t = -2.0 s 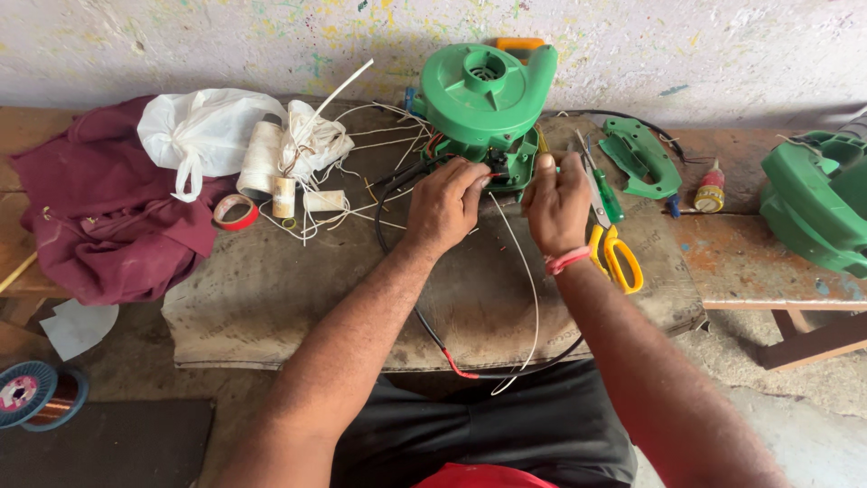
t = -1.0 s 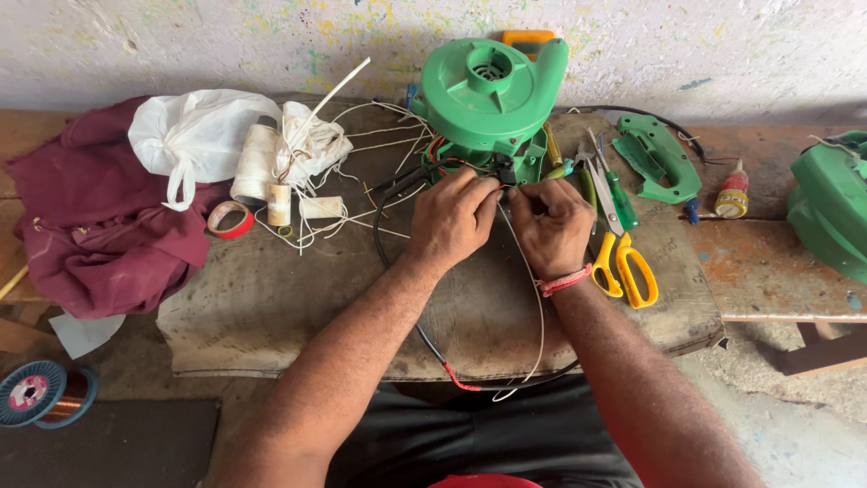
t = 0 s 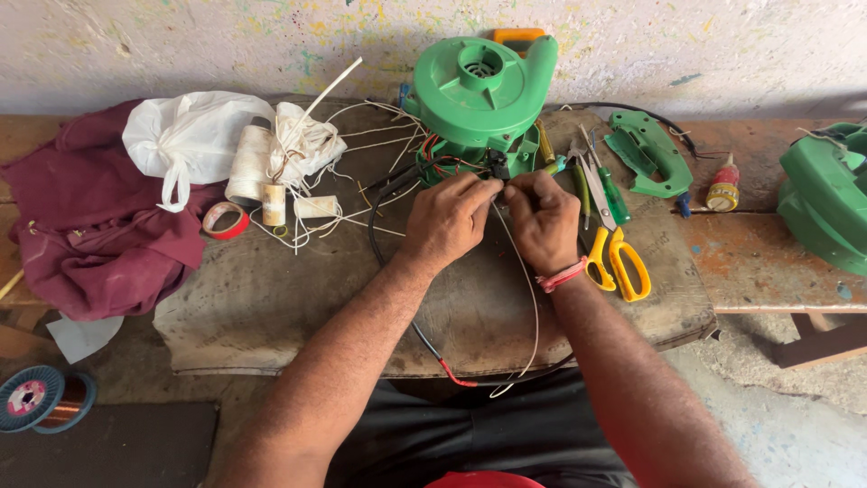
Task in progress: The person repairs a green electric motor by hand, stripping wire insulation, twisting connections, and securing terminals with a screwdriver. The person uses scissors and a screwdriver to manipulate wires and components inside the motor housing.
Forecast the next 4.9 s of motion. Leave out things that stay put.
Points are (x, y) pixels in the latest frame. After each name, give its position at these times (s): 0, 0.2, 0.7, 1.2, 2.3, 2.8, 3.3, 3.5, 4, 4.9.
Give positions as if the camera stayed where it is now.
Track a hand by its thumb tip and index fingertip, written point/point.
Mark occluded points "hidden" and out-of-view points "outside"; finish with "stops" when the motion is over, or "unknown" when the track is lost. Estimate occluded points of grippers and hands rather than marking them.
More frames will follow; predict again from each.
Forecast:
green-handled screwdriver: (610, 188) (610, 188) (610, 188) (610, 188) (625, 171) (540, 129) (520, 122) stops
left hand: (488, 197)/(496, 182) (489, 197)/(497, 184) (486, 195)/(495, 182) (486, 198)/(497, 187) (489, 192)/(486, 162) stops
right hand: (511, 188)/(514, 186) (512, 189)/(509, 197) (511, 198)/(515, 197) (507, 200)/(513, 200) (636, 182)/(650, 176) (559, 102)/(562, 76) (531, 87)/(529, 58) (531, 93)/(530, 66) (523, 91)/(535, 61) (534, 102)/(515, 80)

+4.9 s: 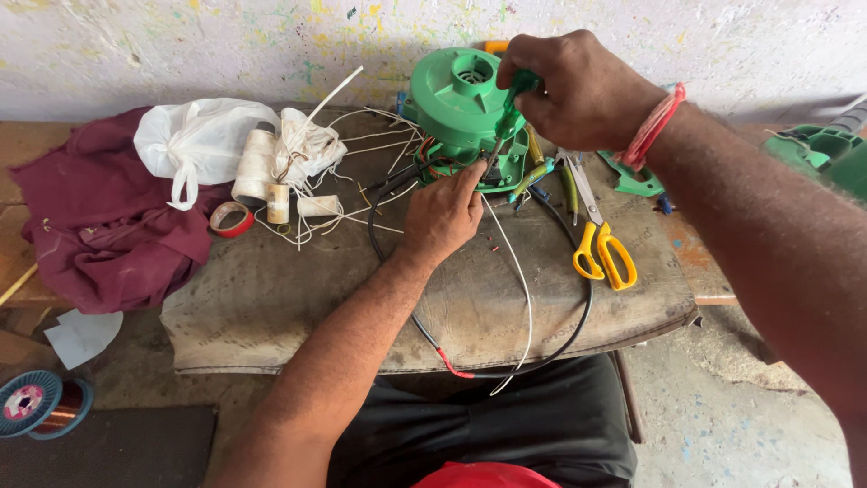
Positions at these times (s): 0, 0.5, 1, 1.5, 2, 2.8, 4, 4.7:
green-handled screwdriver: (511, 118) (512, 121) (511, 122) (509, 120) (513, 123) (512, 122) (509, 133) (518, 141)
left hand: (475, 191)/(479, 160) (477, 194)/(482, 157) (476, 193)/(480, 160) (476, 194)/(483, 158) (476, 194)/(482, 159) (476, 196)/(481, 157) (484, 187)/(476, 165) (487, 177)/(475, 164)
right hand: (527, 102)/(509, 83) (528, 97)/(518, 74) (520, 102)/(520, 78) (499, 100)/(530, 69) (518, 108)/(513, 85) (512, 107)/(500, 83) (507, 116)/(512, 91) (513, 128)/(526, 86)

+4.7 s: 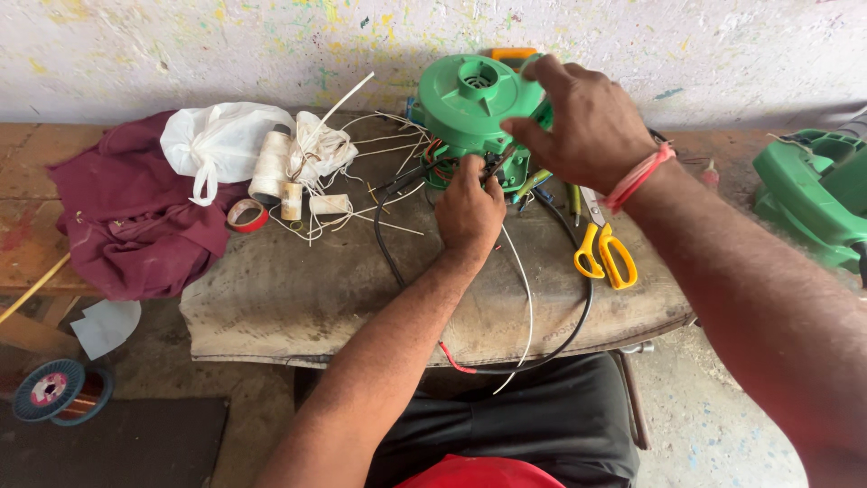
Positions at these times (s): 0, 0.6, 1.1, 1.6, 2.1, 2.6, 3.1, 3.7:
green-handled screwdriver: (522, 140) (521, 130) (585, 152) (620, 192) (608, 197) stops
right hand: (518, 127)/(531, 88) (515, 118)/(519, 97) (609, 153)/(603, 133) (629, 205)/(640, 205) (610, 214)/(622, 208) stops

